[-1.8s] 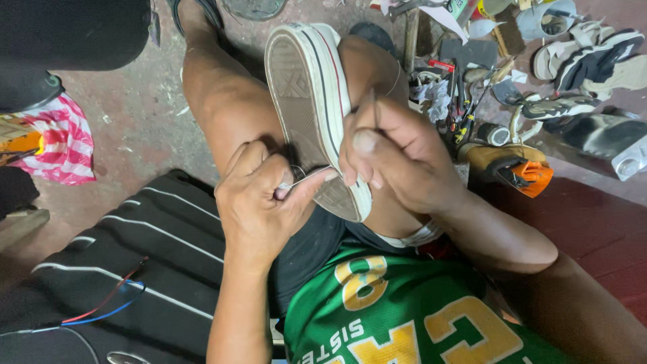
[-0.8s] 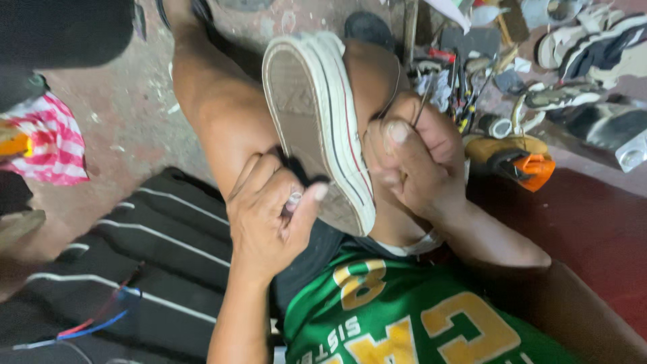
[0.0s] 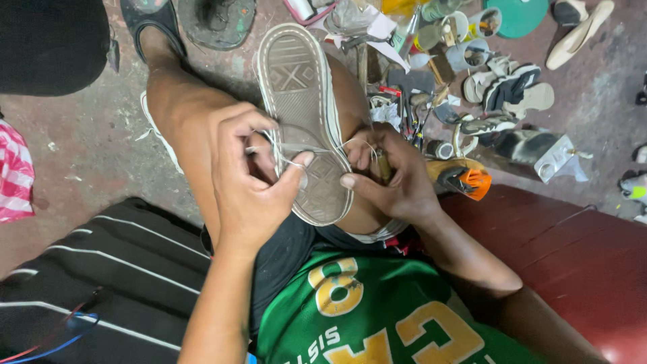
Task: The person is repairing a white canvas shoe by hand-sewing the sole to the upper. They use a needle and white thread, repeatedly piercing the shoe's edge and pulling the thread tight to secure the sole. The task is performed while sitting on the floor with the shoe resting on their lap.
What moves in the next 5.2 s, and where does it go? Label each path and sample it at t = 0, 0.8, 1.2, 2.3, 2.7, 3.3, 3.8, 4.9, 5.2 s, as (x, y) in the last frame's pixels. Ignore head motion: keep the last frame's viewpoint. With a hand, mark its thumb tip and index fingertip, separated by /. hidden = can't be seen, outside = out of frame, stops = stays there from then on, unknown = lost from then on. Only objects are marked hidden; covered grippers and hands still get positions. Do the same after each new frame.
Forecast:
wooden-handled sewing awl: (379, 162) (371, 170) (371, 167) (364, 160) (351, 165) hidden hidden (358, 149) (352, 154)
white thread: (293, 162) (295, 156) (297, 153) (311, 159) (303, 160) (301, 158) (300, 159) (298, 166) (299, 168)
left hand: (310, 160)/(271, 127) (314, 160)/(258, 105) (316, 158)/(260, 104) (292, 176)/(285, 146) (311, 177)/(291, 145) (314, 175)/(291, 144) (317, 172)/(295, 145) (330, 191)/(294, 154) (330, 189)/(293, 152)
right hand: (343, 183)/(354, 156) (379, 171)/(357, 159) (374, 171)/(354, 158) (366, 165)/(342, 147) (355, 170)/(329, 154) (351, 178)/(331, 154) (346, 175)/(336, 156) (342, 164)/(342, 153) (333, 166)/(343, 158)

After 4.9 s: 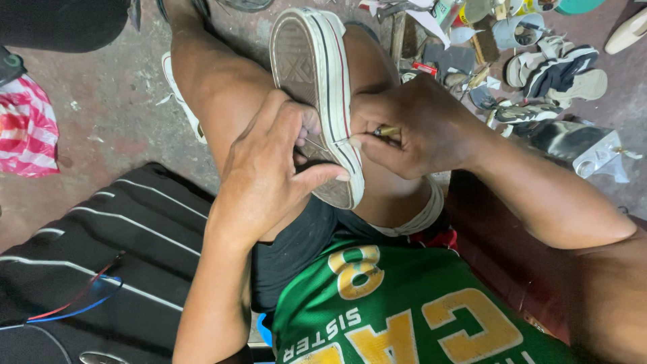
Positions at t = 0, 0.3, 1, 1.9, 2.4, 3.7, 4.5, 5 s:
white canvas shoe: (317, 106) (317, 107) (319, 113) (328, 96) (332, 101) (324, 102) (320, 103) (312, 105)
wooden-handled sewing awl: (380, 131) (373, 137) (384, 123) (386, 133) (380, 138) (378, 136) (353, 140) (341, 141)
white thread: (315, 146) (316, 148) (313, 141) (311, 133) (328, 144) (312, 159) (321, 144) (316, 146)
left hand: (347, 174)/(311, 132) (347, 173)/(311, 131) (337, 172)/(274, 113) (278, 158)/(271, 146) (320, 153)/(309, 139) (267, 159)/(280, 164) (316, 152)/(311, 146) (315, 159)/(306, 144)
right hand: (362, 147)/(363, 135) (352, 149)/(363, 140) (358, 138)/(374, 137) (369, 144)/(364, 133) (363, 146)/(367, 136) (354, 148)/(359, 137) (350, 145)/(358, 135) (335, 158)/(359, 135)

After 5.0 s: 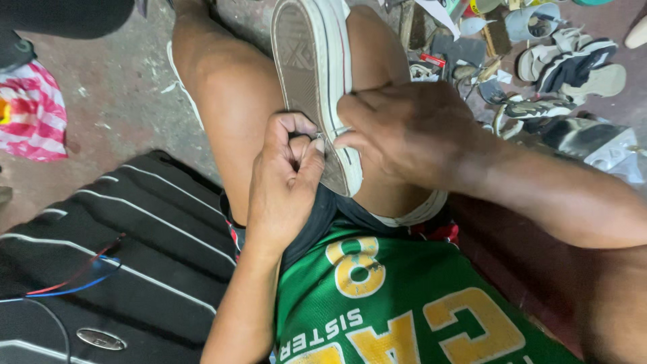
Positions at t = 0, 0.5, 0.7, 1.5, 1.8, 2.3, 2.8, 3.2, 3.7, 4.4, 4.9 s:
white canvas shoe: (315, 91) (320, 89) (320, 90) (318, 80) (319, 77) (318, 75) (317, 80) (321, 78) (313, 83) (315, 89) (321, 91)
wooden-handled sewing awl: (344, 129) (362, 122) (364, 126) (402, 126) (388, 84) (364, 134) (361, 134) (358, 135) (355, 136) (350, 137) (363, 136)
white thread: (317, 134) (323, 132) (314, 140) (368, 126) (361, 115) (338, 133) (383, 72) (359, 135) (335, 134) (328, 137) (299, 139)
left hand: (317, 148)/(308, 132) (321, 140)/(314, 133) (339, 148)/(300, 128) (355, 131)/(355, 117) (319, 127)/(312, 101) (354, 151)/(332, 48) (366, 153)/(310, 50) (362, 152)/(302, 47) (309, 134)/(299, 125) (327, 142)/(306, 125) (267, 150)/(238, 180)
right hand: (337, 146)/(362, 123) (342, 146)/(398, 122) (354, 144)/(392, 123) (388, 139)/(399, 119) (370, 137)/(372, 105) (355, 156)/(358, 134) (573, 1)/(578, 16) (377, 134)/(364, 95) (331, 162)/(331, 110) (323, 154)/(321, 114) (324, 151)/(330, 117)

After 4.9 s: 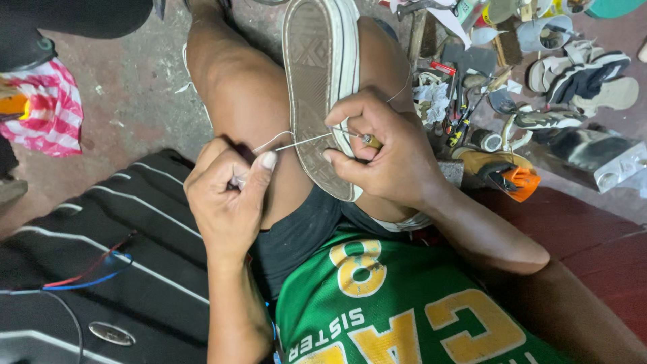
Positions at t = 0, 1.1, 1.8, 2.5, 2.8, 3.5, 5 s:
wooden-handled sewing awl: (366, 139) (367, 119) (424, 80) (467, 87) (420, 141) (383, 139) (389, 120)
white thread: (301, 143) (327, 135) (349, 133) (298, 127) (306, 128) (314, 127) (315, 138)
left hand: (270, 155)/(242, 184) (289, 145)/(278, 144) (331, 145)/(295, 143) (238, 125)/(224, 131) (314, 144)/(288, 113) (340, 145)/(309, 105) (338, 149)/(313, 107)
right hand: (327, 155)/(332, 121) (351, 173)/(372, 120) (410, 105)/(412, 127) (472, 63)/(444, 82) (402, 138)/(381, 120) (385, 140)/(359, 122) (359, 130)/(382, 117)

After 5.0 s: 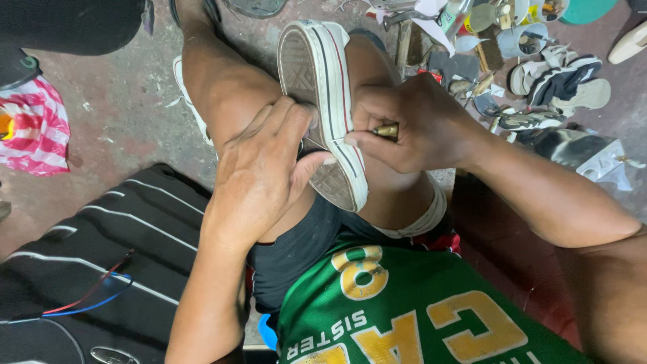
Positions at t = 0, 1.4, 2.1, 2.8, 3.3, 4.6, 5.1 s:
white canvas shoe: (322, 111) (325, 108) (320, 107) (327, 98) (329, 89) (326, 92) (326, 94)
wooden-handled sewing awl: (382, 131) (369, 137) (352, 137) (396, 128) (438, 132) (417, 143) (419, 110)
white thread: (311, 148) (324, 146) (318, 144) (321, 138) (381, 125) (380, 154) (375, 129)
left hand: (334, 159)/(310, 118) (310, 143)/(311, 131) (307, 151)/(296, 136) (354, 150)/(310, 123) (379, 150)/(369, 113) (326, 151)/(327, 99) (375, 172)/(316, 67)
right hand: (354, 141)/(375, 128) (355, 147)/(367, 135) (346, 148)/(368, 132) (375, 130)/(420, 121) (399, 136)/(451, 130) (396, 158)/(398, 150) (407, 108)/(408, 103)

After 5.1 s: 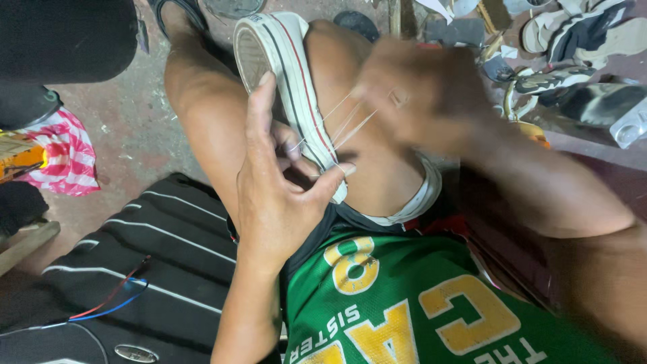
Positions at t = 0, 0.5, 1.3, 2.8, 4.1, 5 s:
wooden-handled sewing awl: (396, 99) (395, 106) (348, 139) (337, 139) (341, 137) (347, 144)
white thread: (346, 126) (351, 107) (329, 142) (327, 141) (286, 149) (266, 165)
left hand: (349, 172)/(262, 78) (349, 164)/(251, 78) (306, 154)/(286, 136) (297, 154)/(273, 151) (302, 151)/(265, 146) (301, 146)/(262, 171)
right hand: (383, 98)/(384, 93) (415, 123)/(400, 103) (322, 170)/(317, 119) (306, 163)/(301, 119) (327, 165)/(309, 125) (332, 191)/(318, 107)

